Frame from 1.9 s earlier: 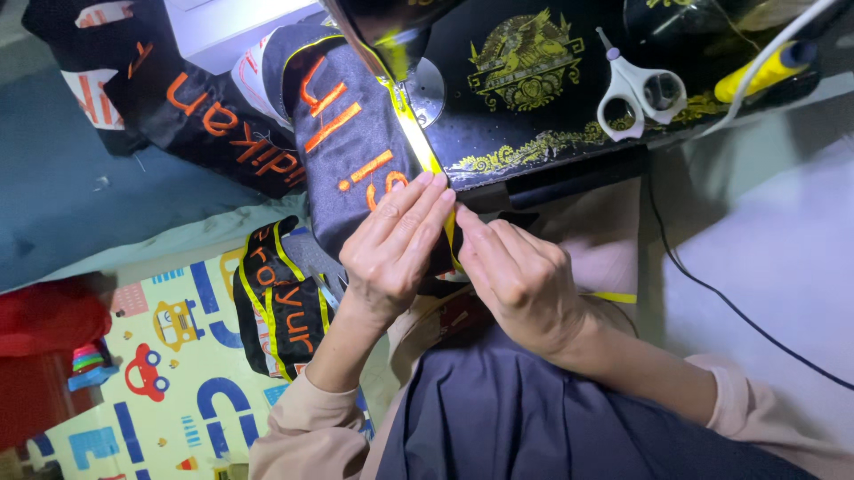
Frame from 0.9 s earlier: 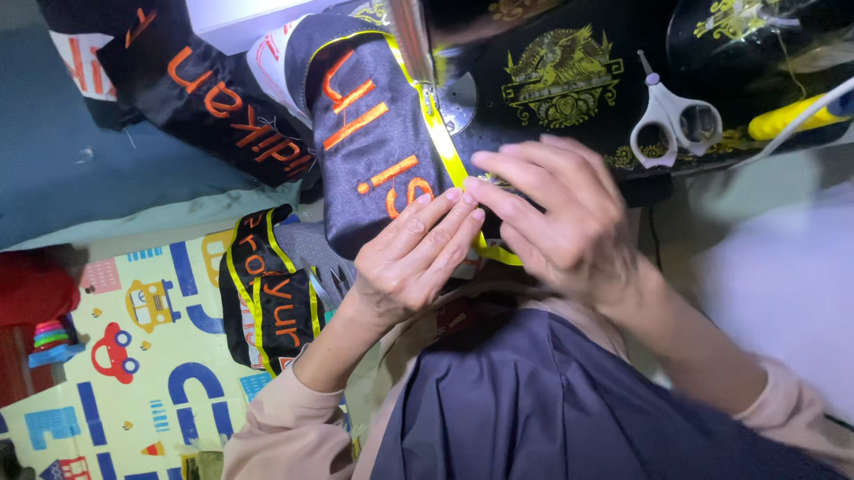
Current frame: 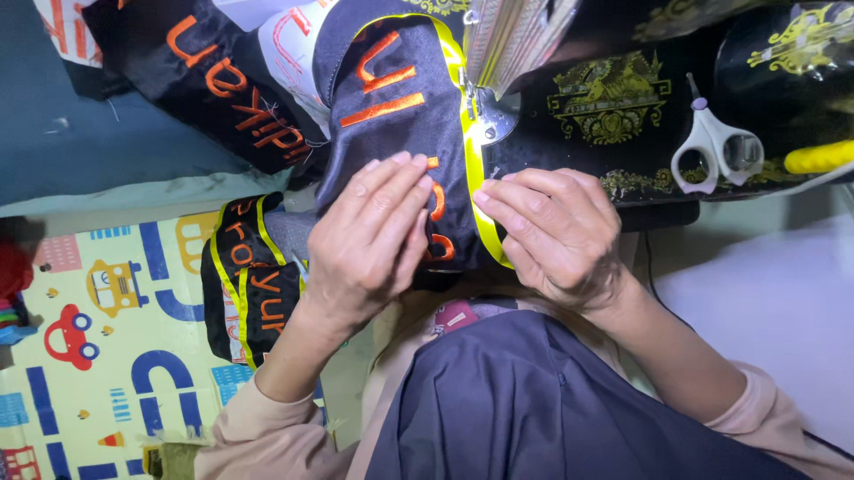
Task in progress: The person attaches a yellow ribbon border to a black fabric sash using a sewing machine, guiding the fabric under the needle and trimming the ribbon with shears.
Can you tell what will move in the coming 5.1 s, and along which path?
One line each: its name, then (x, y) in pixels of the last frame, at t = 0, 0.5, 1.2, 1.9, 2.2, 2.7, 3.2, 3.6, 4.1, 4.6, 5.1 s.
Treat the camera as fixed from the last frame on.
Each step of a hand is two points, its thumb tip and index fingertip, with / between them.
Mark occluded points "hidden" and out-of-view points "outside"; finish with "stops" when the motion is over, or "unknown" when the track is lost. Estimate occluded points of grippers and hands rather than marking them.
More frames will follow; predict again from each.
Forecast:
black sash with orange lettering: (398, 136) (398, 139) (400, 122) (386, 88) (390, 92) (388, 116) (391, 126) (391, 139) (394, 147) (398, 147) (403, 147)
yellow ribbon: (475, 173) (478, 169) (480, 157) (471, 138) (471, 132) (490, 165) (474, 166) (471, 169) (475, 185) (489, 201) (490, 205)
left hand: (419, 214)/(432, 183) (454, 213)/(473, 175) (451, 199)/(474, 164) (420, 151)/(458, 115) (443, 171)/(458, 154) (460, 203)/(472, 182) (473, 195)/(481, 178) (481, 203)/(482, 185) (483, 214)/(483, 200) (495, 252)/(507, 237) (473, 264)/(502, 245)
right hand: (512, 223)/(478, 198) (511, 228)/(482, 200) (507, 212)/(481, 188) (493, 162)/(472, 151) (486, 162)/(472, 147) (506, 197)/(514, 212) (492, 284)/(500, 285) (491, 241)/(510, 227) (500, 259)/(493, 253) (504, 271)/(496, 272) (505, 269)/(497, 268)

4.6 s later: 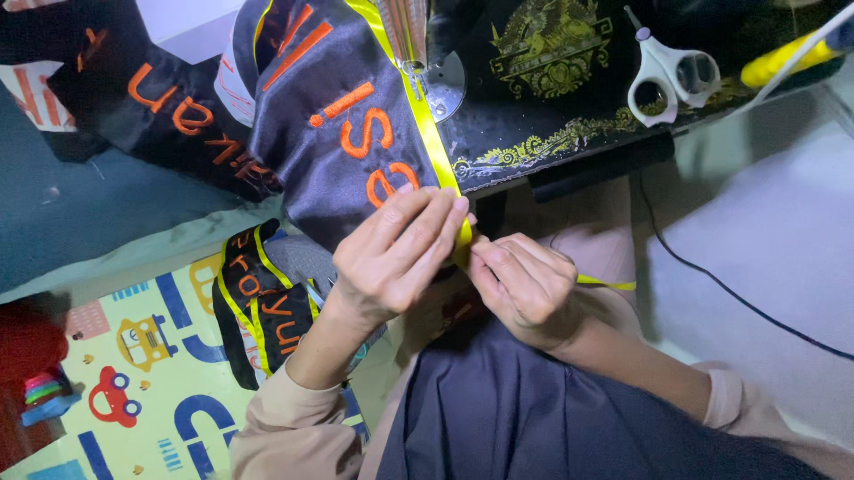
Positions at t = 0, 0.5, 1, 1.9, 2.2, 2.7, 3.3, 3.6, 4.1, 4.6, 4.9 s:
black sash with orange lettering: (344, 140) (346, 138) (343, 140) (325, 127) (320, 115) (312, 101) (326, 109) (335, 121) (340, 125) (344, 135) (343, 138)
yellow ribbon: (446, 176) (445, 179) (443, 177) (429, 156) (425, 146) (420, 127) (426, 135) (443, 154) (427, 153) (427, 161) (425, 162)
left hand: (454, 222)/(468, 207) (431, 237)/(464, 215) (426, 232)/(462, 215) (418, 210)/(435, 177) (428, 203)/(425, 159) (404, 178)/(417, 134) (405, 187)/(424, 151) (419, 209)/(430, 182) (436, 189)/(433, 168) stops
right hand: (479, 243)/(471, 246) (476, 240)/(468, 241) (477, 230)/(473, 223) (466, 195)/(434, 184) (456, 181)/(429, 170) (451, 158)/(421, 143) (456, 160)/(440, 139) (462, 184)/(476, 170) (475, 233)/(485, 236) (463, 215)/(477, 212) (469, 223)/(473, 219)

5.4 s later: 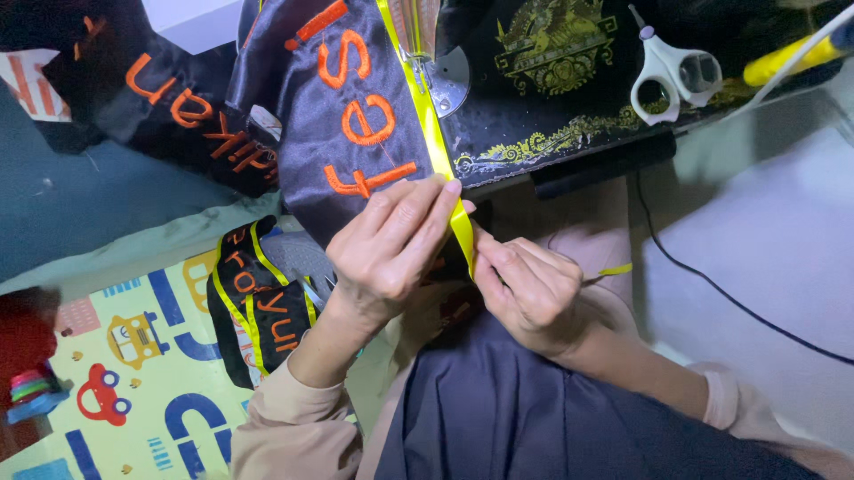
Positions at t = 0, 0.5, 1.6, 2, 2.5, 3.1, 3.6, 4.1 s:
black sash with orange lettering: (350, 128) (354, 126) (355, 120) (346, 109) (331, 92) (326, 86) (339, 107) (343, 121)
yellow ribbon: (443, 167) (451, 173) (445, 163) (435, 145) (429, 119) (427, 123) (447, 146) (439, 152)
left hand: (456, 207)/(461, 190) (448, 229)/(471, 200) (442, 223)/(454, 202) (445, 195)/(445, 175) (418, 162)/(429, 138) (400, 151)/(420, 117) (428, 187)/(442, 154) (439, 189)/(448, 165)
right hand: (489, 242)/(471, 239) (493, 254)/(478, 244) (479, 191)/(453, 179) (473, 169)/(444, 160) (457, 144)/(438, 126) (453, 128)/(425, 105) (465, 198)/(486, 213) (469, 198)/(478, 192)

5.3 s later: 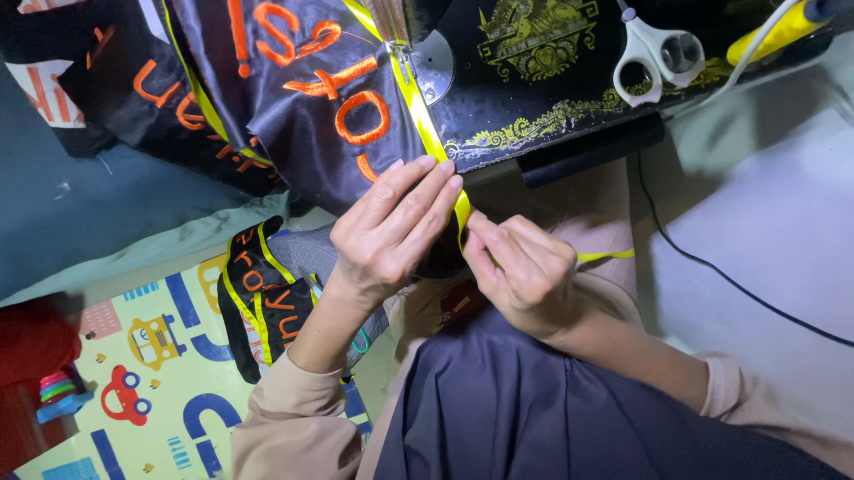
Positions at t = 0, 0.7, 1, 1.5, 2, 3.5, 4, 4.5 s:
black sash with orange lettering: (336, 117) (352, 124) (350, 121) (346, 121) (349, 102) (324, 87) (336, 124) (343, 140)
yellow ribbon: (438, 153) (444, 159) (441, 160) (433, 150) (432, 137) (407, 107) (414, 126) (422, 145)
left hand: (450, 202)/(463, 188) (442, 212)/(466, 193) (429, 215)/(464, 197) (423, 212)/(451, 190) (396, 165)/(416, 121) (370, 108)/(386, 63) (429, 258)/(412, 238) (482, 261)/(488, 263)
right hand: (483, 222)/(468, 219) (485, 232)/(470, 218) (485, 226)/(468, 210) (475, 166)/(442, 164) (469, 172)/(443, 160) (439, 130)/(413, 123) (446, 130)/(415, 125) (450, 145)/(420, 132)

